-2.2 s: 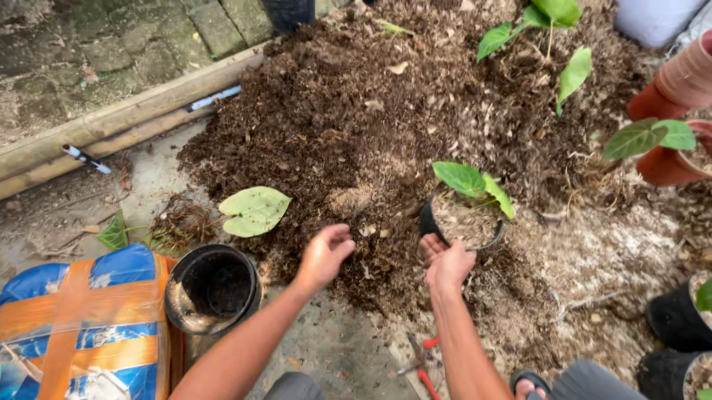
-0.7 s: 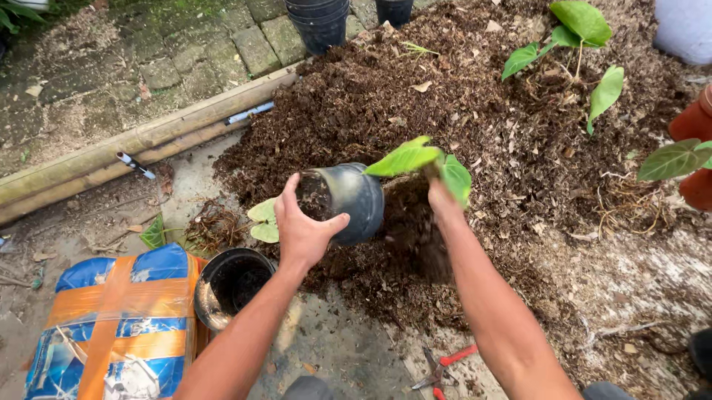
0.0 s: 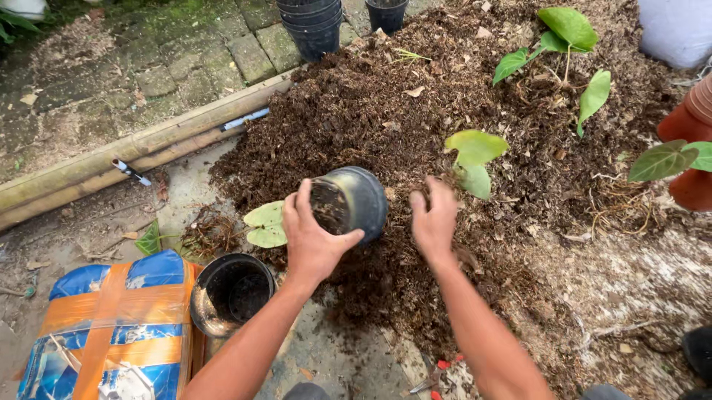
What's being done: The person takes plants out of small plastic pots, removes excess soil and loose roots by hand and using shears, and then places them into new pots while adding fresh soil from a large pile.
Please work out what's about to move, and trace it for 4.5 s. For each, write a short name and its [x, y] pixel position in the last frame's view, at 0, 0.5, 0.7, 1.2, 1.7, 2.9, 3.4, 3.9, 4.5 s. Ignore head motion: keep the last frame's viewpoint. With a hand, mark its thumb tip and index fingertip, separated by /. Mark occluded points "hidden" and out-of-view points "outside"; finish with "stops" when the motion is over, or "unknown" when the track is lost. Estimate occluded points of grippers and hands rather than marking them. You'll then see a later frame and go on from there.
black plastic pot: [347, 207] [497, 205] [381, 228] [214, 267] [226, 295] stops
small plant with light green leaves: [472, 169] [472, 169] [472, 169] [472, 169] [472, 169] [334, 197] [347, 209] [342, 210] [324, 203]
left hand: [363, 237]/[306, 179] [282, 198]/[312, 189] [296, 208]/[309, 203] [365, 296]/[344, 258] [374, 276]/[370, 244] [342, 214]/[345, 207] [350, 225]/[356, 220] [353, 231]/[354, 220] [345, 217]/[337, 206]
right hand: [415, 198]/[423, 187] [440, 179]/[418, 177] [415, 206]/[398, 206] [247, 293]/[245, 279] [468, 250]/[462, 261] [378, 220]/[381, 205] [368, 231]/[367, 219] [378, 224]/[375, 220] [374, 264]/[369, 269]

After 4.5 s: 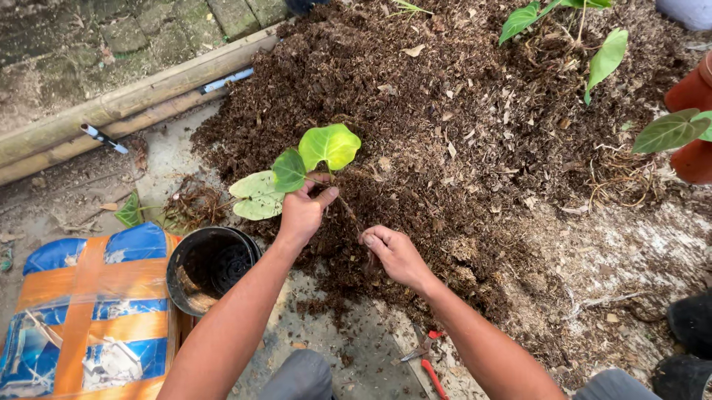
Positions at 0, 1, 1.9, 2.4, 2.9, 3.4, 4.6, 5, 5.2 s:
small plant with light green leaves: [315, 172] [302, 166] [280, 157] [278, 163] [280, 160] [290, 153] [327, 166] [330, 166] [334, 172]
red-handled pruning shears: [426, 356] [426, 356] [401, 278] [343, 229] [345, 227] [353, 223] [389, 221] [399, 216] [399, 211]
left hand: [337, 187]/[328, 175] [319, 176]/[315, 168] [299, 161]/[294, 154] [307, 166]/[295, 164] [304, 164]/[296, 160] [314, 168]/[307, 160] [339, 194]/[338, 176] [342, 194]/[342, 176] [345, 201]/[346, 185]
right hand: [367, 237]/[362, 241] [434, 330]/[438, 325] [398, 277]/[399, 236] [325, 245]/[360, 218] [332, 247]/[328, 230] [337, 239]/[329, 238] [385, 238]/[383, 218] [390, 237]/[386, 218] [390, 232]/[383, 222]

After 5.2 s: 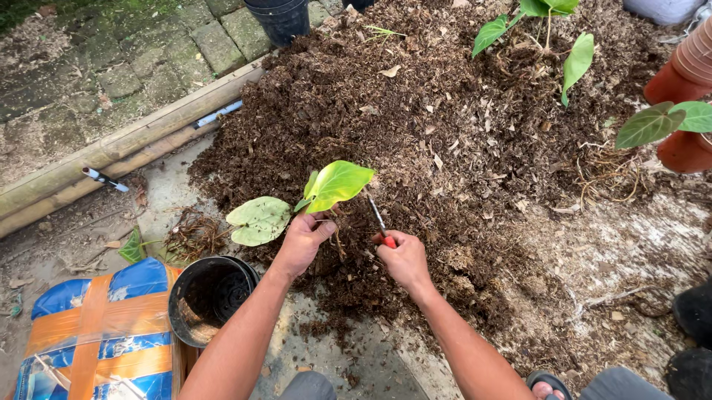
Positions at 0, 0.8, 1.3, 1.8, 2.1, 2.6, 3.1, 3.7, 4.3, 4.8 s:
small plant with light green leaves: [320, 198] [331, 197] [337, 204] [309, 200] [376, 206] [482, 199] [608, 145] stops
red-handled pruning shears: [384, 231] [385, 238] [381, 244] [374, 268] [409, 237] [503, 225] [495, 192] [411, 195] [684, 282] [611, 272]
yellow-green leaf with stalk: hidden hidden hidden [382, 197] [382, 197] [382, 197] [383, 203] [220, 177] hidden hidden
black plastic pot: [694, 314] [694, 314] [694, 314] [694, 314] [694, 314] [694, 314] [694, 314] outside outside [647, 220]
plant with large dark heart-shaped leaves: hidden hidden hidden hidden outside outside outside outside outside [706, 188]
left hand: [336, 223]/[336, 207] [346, 220]/[341, 198] [348, 231]/[344, 204] [331, 223]/[327, 206] [375, 234]/[383, 218] [441, 244]/[448, 227] [376, 201]/[388, 192] [343, 233]/[341, 207] [559, 296]/[569, 282] [506, 266]/[506, 251]
right hand: [383, 250]/[376, 240] [387, 251]/[387, 234] [388, 258]/[387, 242] [370, 273]/[372, 264] [389, 240]/[397, 224] [479, 226]/[486, 218] [479, 204]/[482, 193] [408, 217]/[415, 205] [691, 289]/[707, 283] [618, 269]/[625, 261]

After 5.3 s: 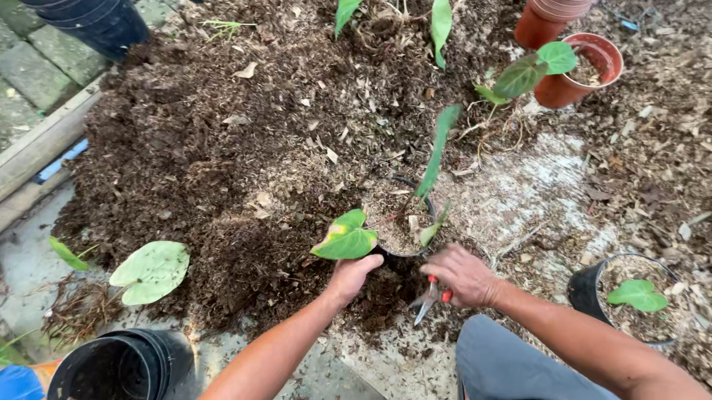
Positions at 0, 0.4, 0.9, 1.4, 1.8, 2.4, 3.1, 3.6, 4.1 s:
red-handled pruning shears: [432, 294] [451, 247] [444, 271] stops
black plastic pot: [395, 224] [392, 217] [348, 259] [200, 239] [190, 232] [172, 232] [136, 235] [189, 238] [156, 182]
plant with large dark heart-shaped leaves: [406, 206] [398, 197] [351, 234] [167, 181] [179, 177] [255, 136] [291, 118] [342, 159] [293, 197]
left hand: [379, 257]/[372, 243] [381, 241]/[381, 241] [319, 271]/[319, 254] [165, 259]/[127, 223] [180, 275]/[140, 238] [189, 231]/[112, 207] [176, 244]/[101, 205] [195, 238]/[123, 208] [69, 245]/[106, 213]
right hand: [435, 285]/[425, 264] [444, 242]/[447, 223] [359, 256]/[348, 233] [221, 195]/[225, 166] [244, 182]/[247, 166] [263, 157]/[267, 154] [295, 150]/[291, 139] [329, 184]/[343, 194] [216, 111]/[207, 138]

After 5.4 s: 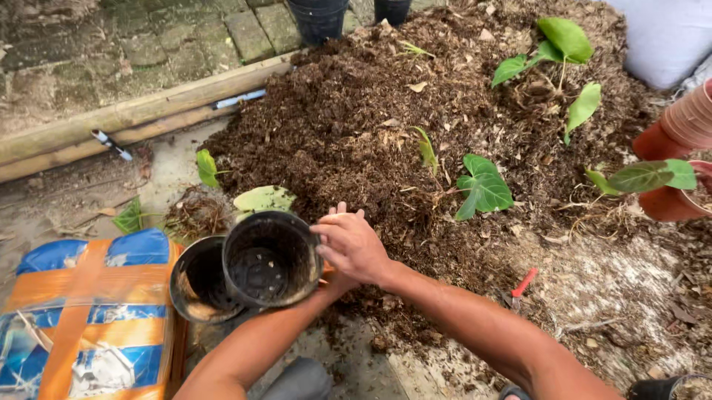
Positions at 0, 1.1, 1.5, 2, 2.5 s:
black plastic pot: [273, 259] [220, 277] stops
plant with large dark heart-shaped leaves: [462, 183] [462, 183] [448, 149] [394, 133] [419, 126]
left hand: [365, 246]/[348, 214] [382, 221]/[378, 195] [397, 196]/[394, 184] [364, 199]/[360, 177] [360, 194]/[351, 177]
right hand: [312, 256]/[308, 229] [435, 200]/[442, 209] [413, 197]/[417, 185] [387, 200]/[385, 181] [386, 191]/[390, 178]

